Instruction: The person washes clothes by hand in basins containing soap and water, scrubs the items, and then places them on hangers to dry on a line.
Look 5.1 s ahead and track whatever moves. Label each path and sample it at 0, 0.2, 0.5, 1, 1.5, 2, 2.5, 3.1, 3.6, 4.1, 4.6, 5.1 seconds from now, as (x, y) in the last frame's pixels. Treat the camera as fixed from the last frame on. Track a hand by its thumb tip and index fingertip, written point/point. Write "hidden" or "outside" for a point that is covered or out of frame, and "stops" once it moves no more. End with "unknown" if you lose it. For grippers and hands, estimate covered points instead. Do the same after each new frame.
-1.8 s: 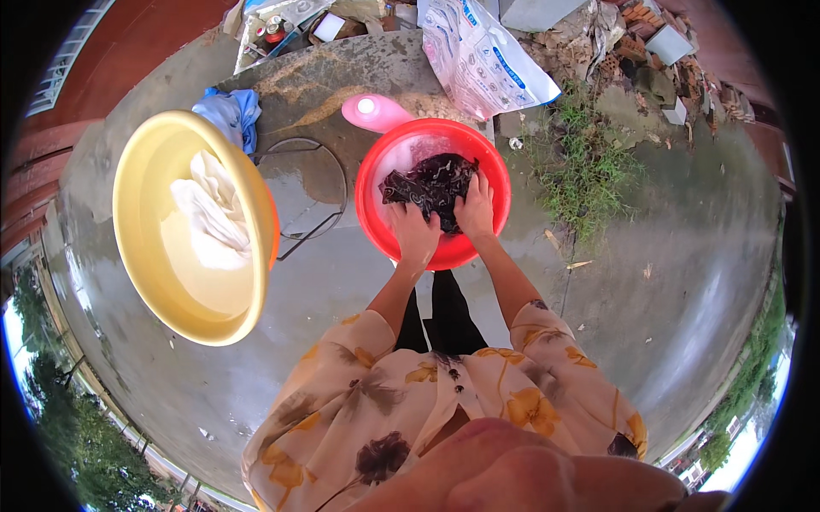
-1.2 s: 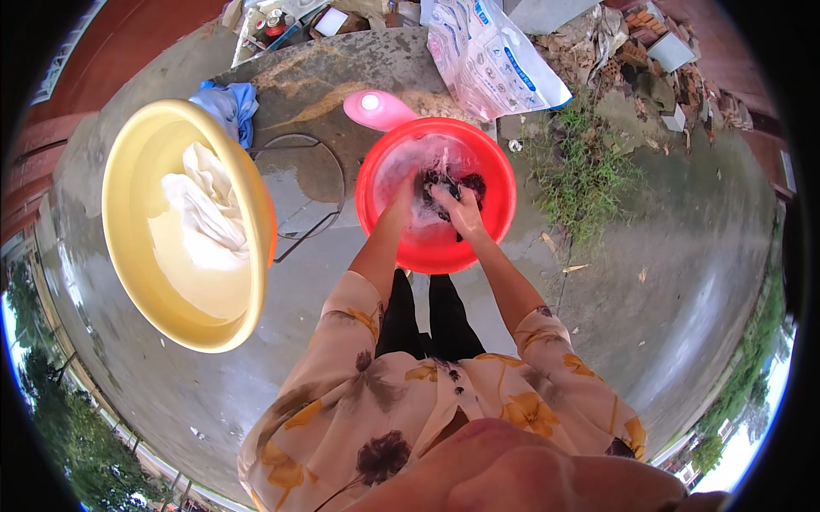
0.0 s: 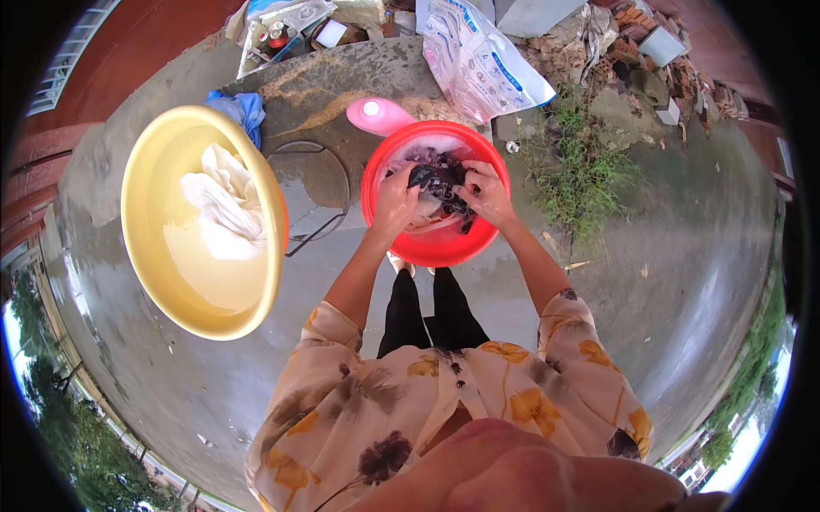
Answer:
black patterned garment: (441, 186) (439, 186) (439, 194) (543, 246) (423, 192) (439, 190) (472, 187) (439, 196) (447, 197) (450, 190) (471, 193) (435, 189)
left hand: (417, 183)/(421, 166) (418, 175)/(424, 155) (428, 205)/(431, 188) (258, 424)/(121, 465) (429, 216)/(429, 186) (424, 203)/(421, 195) (415, 194)/(423, 167) (429, 210)/(426, 185) (431, 208)/(434, 193) (462, 232)/(440, 188) (464, 199)/(460, 159) (387, 202)/(378, 186)
right hand: (463, 187)/(474, 183) (463, 189)/(467, 163) (447, 175)/(443, 164) unknown

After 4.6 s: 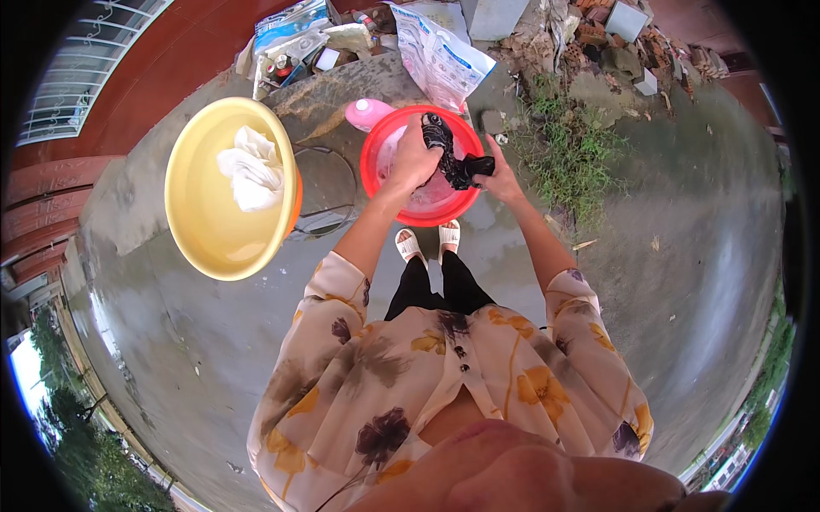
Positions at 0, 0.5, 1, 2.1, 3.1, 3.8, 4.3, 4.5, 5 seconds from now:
black patterned garment: (451, 156) (419, 154) (427, 178) (201, 220) (227, 182) stops
beige undergarment: hidden hidden hidden hidden (432, 183) (407, 180) (415, 179) stops
left hand: (435, 146)/(427, 117) (374, 154)/(370, 152) (411, 160)/(425, 159) (147, 222)/(152, 208) (417, 170)/(400, 174) (400, 192)/(379, 180) (398, 162)/(415, 166) (399, 161)/(411, 162) (408, 161)/(404, 163)
right hand: (472, 180)/(487, 137) (439, 146)/(441, 126) (416, 183)/(412, 171) (435, 175)/(427, 161) (442, 157)/(450, 146) (430, 167)/(436, 163) (418, 187)/(417, 171) (405, 174)/(411, 168) (419, 165)/(425, 162)

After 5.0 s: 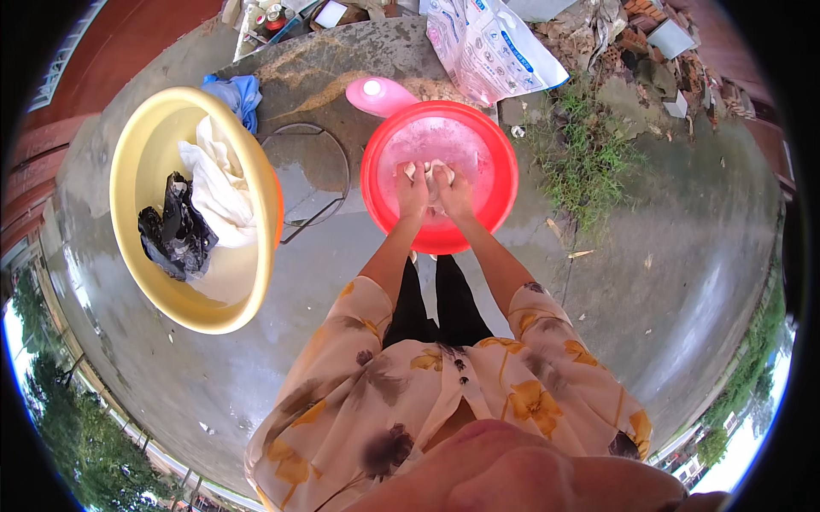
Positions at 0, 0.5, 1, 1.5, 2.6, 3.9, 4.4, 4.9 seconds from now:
beige undergarment: (429, 178) (425, 190) (439, 172) (423, 184) (434, 187) (438, 194) (450, 213) (305, 270)
left hand: (422, 162)/(415, 161) (402, 163)/(424, 167) (424, 155)/(436, 159) (415, 175)/(407, 180) (417, 172)/(427, 176) (431, 180)/(446, 177) (442, 198)/(452, 194) (302, 258)/(329, 253)
right hand: (435, 170)/(442, 165) (426, 189)/(429, 178) (434, 169)/(435, 169) (434, 188)/(443, 177) (443, 176)/(451, 169) (432, 178)/(430, 182) (447, 195)/(446, 197) (483, 186)/(478, 179)

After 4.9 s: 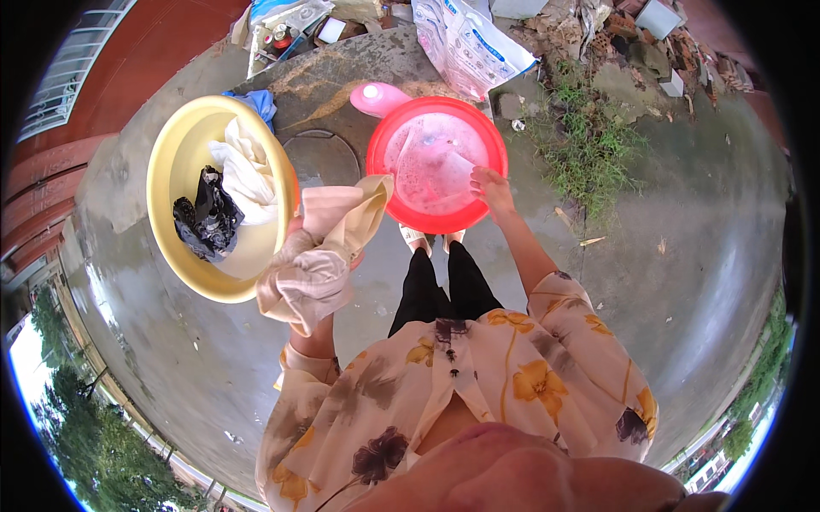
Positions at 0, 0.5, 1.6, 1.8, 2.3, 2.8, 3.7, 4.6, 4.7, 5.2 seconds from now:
beige undergarment: (320, 252) (163, 275) (206, 177) stops
bright pink and white garment: (442, 173) (442, 173) (433, 186) (435, 176) (428, 172) (443, 188) (431, 173) (434, 184) (440, 190) (435, 176)
left hand: (314, 228)/(336, 224) (111, 245)/(127, 230) (422, 174)/(418, 173) (407, 174)/(389, 157) (417, 176)/(409, 169) (431, 171)/(429, 165) (426, 166)/(436, 164) (426, 167)/(438, 167) (424, 167)/(433, 166) (424, 167)/(442, 169)
right hand: (477, 172)/(473, 167) (438, 170)/(437, 162) (436, 174)/(444, 176) (463, 169)/(472, 153) (443, 177)/(450, 167) (449, 177)/(451, 172) (429, 167)/(431, 163) (427, 174)/(430, 169) (439, 166)/(441, 164) (439, 167)/(437, 164)

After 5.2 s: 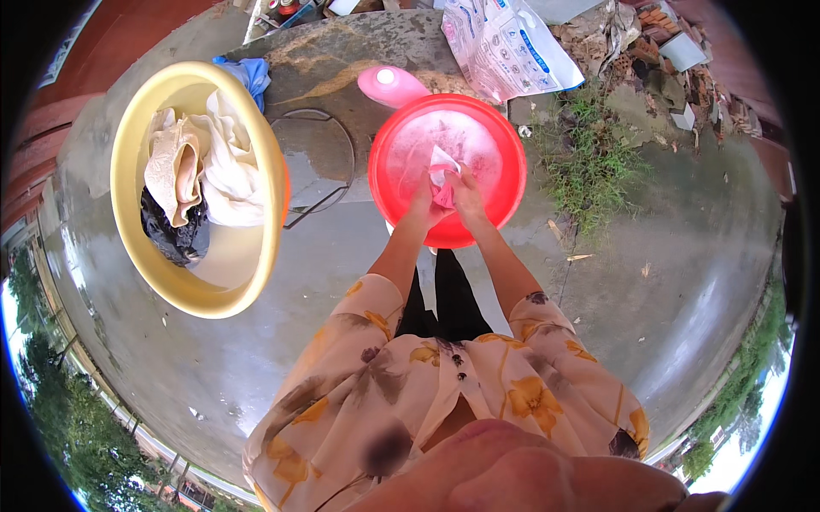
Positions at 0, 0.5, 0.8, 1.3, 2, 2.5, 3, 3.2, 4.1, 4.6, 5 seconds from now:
bright pink and white garment: (442, 179) (453, 185) (447, 197) (460, 170) (173, 287) (207, 262) stops
pale pink bra with straps: hidden hidden hidden hidden hidden hidden (436, 190) (426, 171) (444, 186) (440, 171) (448, 175)
left hand: (431, 167)/(450, 172) (432, 167)/(436, 174) (429, 174)/(443, 184) (444, 159)/(462, 168) (132, 287)/(161, 286) (296, 263)/(303, 230) (414, 159)/(423, 171) (411, 160)/(422, 158) (422, 167)/(429, 172) (423, 145)/(449, 149) (436, 154)/(442, 153)
right hand: (449, 171)/(446, 167) (466, 169)/(476, 163) (450, 176)/(448, 173) (468, 171)/(465, 170) (361, 299)/(331, 252) (447, 152)/(464, 138) (435, 160)/(445, 154) (421, 168)/(430, 155) (442, 166)/(468, 143) (438, 163)/(443, 156) (461, 159)/(456, 157)

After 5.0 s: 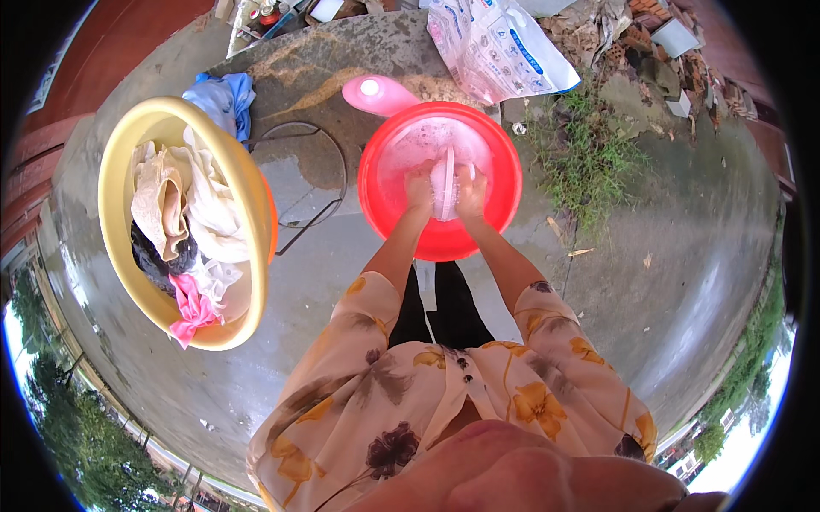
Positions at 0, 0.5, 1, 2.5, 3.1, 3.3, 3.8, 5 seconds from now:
pale pink bra with straps: (445, 184) (444, 185) (452, 168) (455, 174) (458, 174) (450, 168) (450, 177) (479, 194)
left hand: (431, 162)/(437, 161) (434, 164)/(428, 164) (433, 153)/(438, 161) (445, 151)/(433, 148) (416, 153)/(446, 163) (427, 152)/(441, 162) (437, 161)/(419, 159) (470, 185)/(472, 182)
right hand: (457, 168)/(451, 165) (438, 167)/(451, 155) (447, 160)/(458, 151) (458, 163)/(464, 158) (447, 170)/(454, 164) (441, 170)/(455, 158) (455, 161)/(466, 168) (499, 184)/(482, 182)

